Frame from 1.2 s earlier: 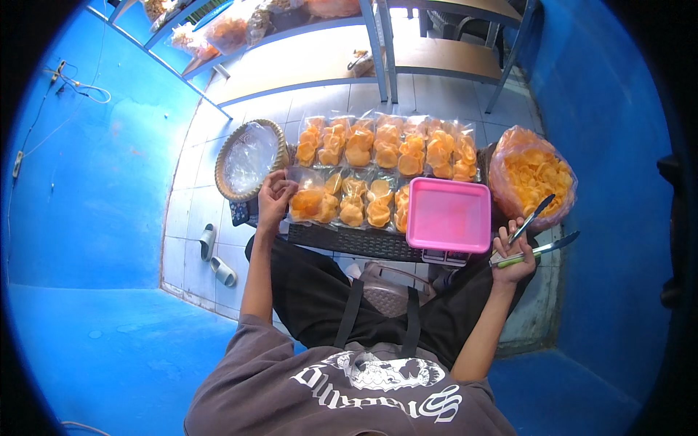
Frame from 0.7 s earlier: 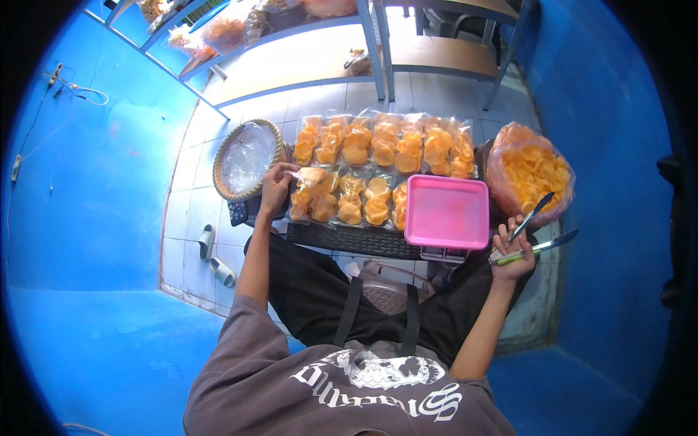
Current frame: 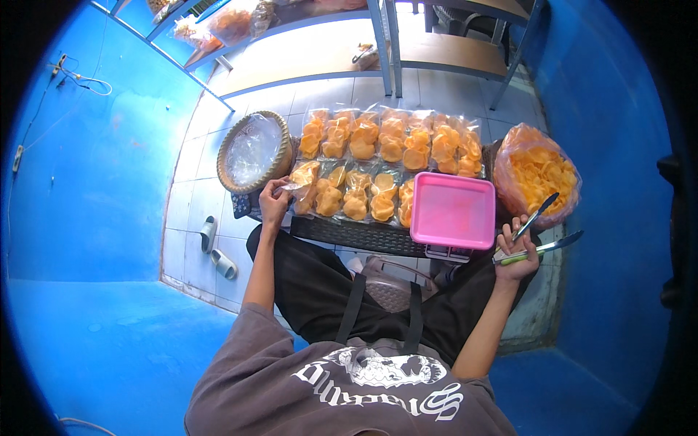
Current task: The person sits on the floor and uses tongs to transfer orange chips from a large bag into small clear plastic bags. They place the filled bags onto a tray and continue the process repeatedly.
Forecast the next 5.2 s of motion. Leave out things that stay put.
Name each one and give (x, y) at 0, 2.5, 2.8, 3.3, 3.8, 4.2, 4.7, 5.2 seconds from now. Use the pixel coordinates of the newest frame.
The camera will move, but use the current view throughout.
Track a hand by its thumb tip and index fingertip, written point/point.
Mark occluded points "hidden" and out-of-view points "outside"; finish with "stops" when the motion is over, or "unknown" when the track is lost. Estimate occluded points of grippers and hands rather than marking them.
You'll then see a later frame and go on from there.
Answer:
metal tongs with green grip: (532, 235) (532, 238) (532, 237) (532, 235) (530, 231) (530, 227) (532, 232) (512, 229)
small clear plastic bag: hidden hidden hidden hidden hidden (267, 151) (248, 147) (279, 185)
left hand: (289, 188)/(287, 183) (292, 197)/(282, 184) (304, 203)/(296, 186) (257, 165)/(251, 161) (275, 147)/(273, 148) (281, 147)/(278, 142) (240, 144)/(240, 139) (285, 159)/(279, 152)
right hand: (529, 240)/(525, 217) (530, 241)/(524, 217) (529, 239)/(525, 216) (526, 235)/(523, 216) (524, 232)/(521, 213) (522, 230)/(519, 211) (525, 233)/(522, 215) (493, 237)/(495, 221)

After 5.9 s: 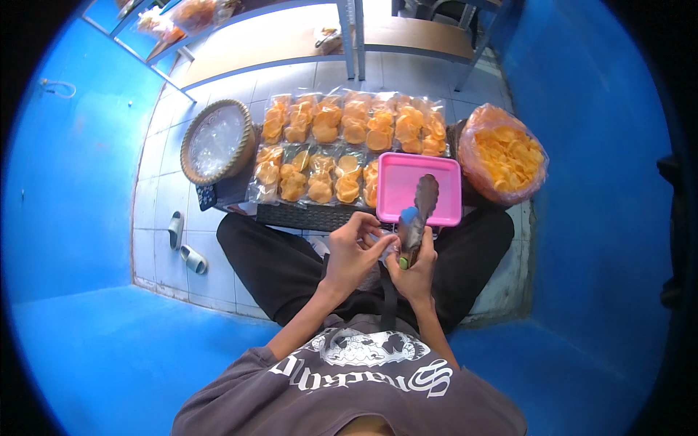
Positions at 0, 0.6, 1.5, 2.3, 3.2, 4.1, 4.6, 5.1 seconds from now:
metal tongs with green grip: (414, 220) (391, 236) (478, 272) (507, 201) (530, 177) (513, 178) (519, 193) (442, 229)
small clear plastic bag: (371, 251) (360, 268) (353, 274) (347, 252) (349, 234) (357, 237) (373, 210) (380, 211)
left hand: (391, 237)/(377, 226) (366, 264)/(361, 257) (358, 311)/(349, 296) (326, 251)/(324, 248) (329, 227)/(328, 224) (339, 231)/(338, 229) (359, 197)/(359, 196) (371, 194)/(371, 192)
right hand: (390, 249)/(406, 232) (364, 275)/(376, 254) (404, 289)/(436, 251) (492, 213)/(508, 213) (531, 195)/(536, 185) (521, 196)/(524, 176) (509, 208)/(513, 191) (449, 262)/(456, 217)

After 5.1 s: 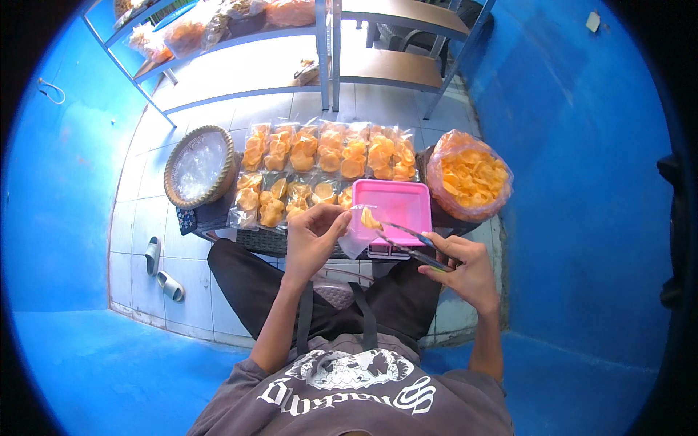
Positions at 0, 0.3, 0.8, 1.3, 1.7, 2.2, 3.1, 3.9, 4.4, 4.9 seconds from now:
metal tongs with green grip: (414, 244) (447, 222) (486, 200) (492, 208) (488, 218) (484, 198) (480, 195) (450, 232) (403, 242) (379, 253)
small clear plastic bag: (357, 231) (352, 230) (332, 250) (330, 255) (339, 255) (345, 255) (351, 262) (362, 241) (345, 243) (344, 235)
left hand: (348, 216)/(348, 214) (340, 216)/(340, 213) (311, 238)/(314, 234) (310, 243)/(312, 241) (318, 244)/(321, 240) (326, 246)/(328, 241) (332, 249)/(333, 244) (346, 225)/(349, 223) (345, 225)/(348, 223) (332, 212)/(335, 214)
right hand: (423, 274)/(427, 233) (447, 253)/(460, 218) (492, 217)/(498, 200) (493, 204)/(485, 206) (496, 211)/(485, 212) (482, 212)/(493, 204) (476, 203)/(480, 205) (458, 256)/(440, 241) (403, 274)/(409, 229) (377, 280)/(396, 239)

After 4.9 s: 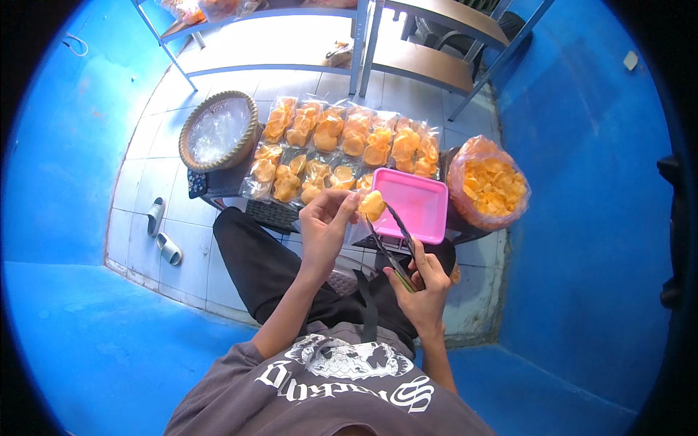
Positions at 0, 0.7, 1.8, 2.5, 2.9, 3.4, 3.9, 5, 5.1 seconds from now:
metal tongs with green grip: (395, 244) (429, 232) (457, 232) (457, 235) (460, 233) (458, 235) (456, 239) (419, 238) (410, 239)
small clear plastic bag: (364, 220) (363, 221) (373, 252) (378, 254) (373, 256) (375, 266) (385, 272) (354, 244) (353, 245)
left hand: (356, 196)/(358, 198) (356, 208)/(357, 208) (346, 244)/(354, 233) (346, 258)/(357, 243) (342, 261)/(358, 242) (343, 259)/(367, 245) (350, 241)/(367, 248) (316, 224)/(333, 226) (316, 223)/(332, 226)
right hand: (388, 271)/(415, 233) (407, 269)/(424, 244) (417, 249)/(438, 231) (424, 251)/(437, 232) (422, 254)/(435, 232) (420, 254)/(434, 233) (417, 268)/(430, 238) (389, 269)/(403, 246) (389, 269)/(401, 247)

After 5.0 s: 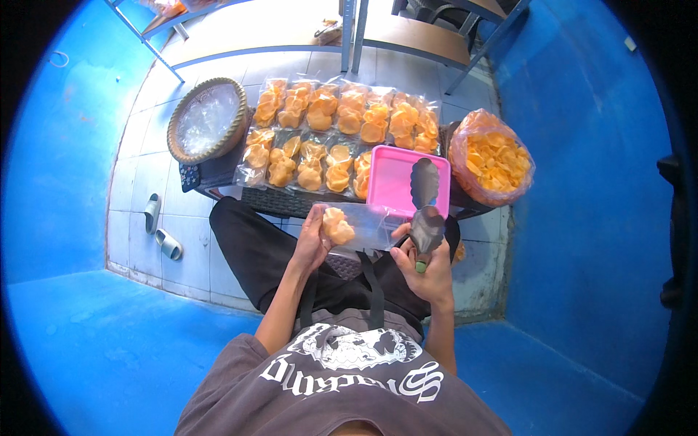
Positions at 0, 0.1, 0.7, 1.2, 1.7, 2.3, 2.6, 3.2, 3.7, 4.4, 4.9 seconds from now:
metal tongs with green grip: (424, 218) (414, 220) (384, 237) (491, 188) (493, 174) (491, 174) (499, 182) (494, 172) (459, 196) (476, 178) (504, 180)
small clear plastic bag: (356, 227) (355, 228) (345, 227) (319, 219) (326, 221) (321, 222) (323, 221) (324, 219) (341, 219) (342, 223) (335, 217)
left hand: (315, 207)/(333, 208) (315, 207)/(332, 209) (309, 209)/(325, 210) (299, 212)/(318, 206) (300, 211)/(320, 208) (290, 208)/(320, 207) (292, 210)/(320, 207) (297, 210)/(319, 206) (310, 210)/(325, 206) (312, 216)/(325, 206) (313, 218)/(323, 205)
right hand: (394, 253)/(407, 228) (394, 253)/(405, 229) (390, 251)/(395, 231) (471, 207)/(481, 205) (492, 191)/(507, 178) (491, 183)/(499, 173) (491, 193)/(500, 184) (491, 183)/(502, 176) (470, 227)/(466, 203) (482, 201)/(480, 194) (503, 193)/(514, 182)

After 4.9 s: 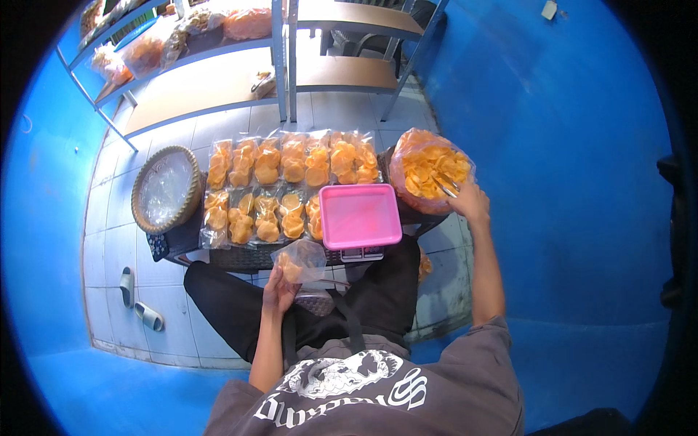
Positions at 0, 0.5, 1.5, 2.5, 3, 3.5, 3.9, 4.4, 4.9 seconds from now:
metal tongs with green grip: (447, 187) (447, 191) (443, 187) (397, 220) (367, 247) (359, 255) (381, 238) (415, 214) (442, 189)
small clear plastic bag: (299, 262) (295, 261) (296, 260) (300, 252) (309, 257) (304, 256) (299, 256) (291, 263) (276, 269)
left hand: (278, 267)/(285, 253) (276, 266)/(284, 255) (276, 266)/(283, 254) (284, 266)/(284, 250) (297, 269)/(296, 250) (288, 268)/(295, 252) (274, 275)/(291, 262) (267, 279)/(284, 262) (264, 277)/(277, 258)
right hand: (450, 199)/(458, 186) (439, 187)/(447, 195) (433, 181)/(440, 189) (406, 236)/(403, 220) (375, 265)/(376, 240) (369, 274)/(366, 248) (376, 254)/(369, 248) (403, 231)/(409, 237) (432, 200)/(450, 198)

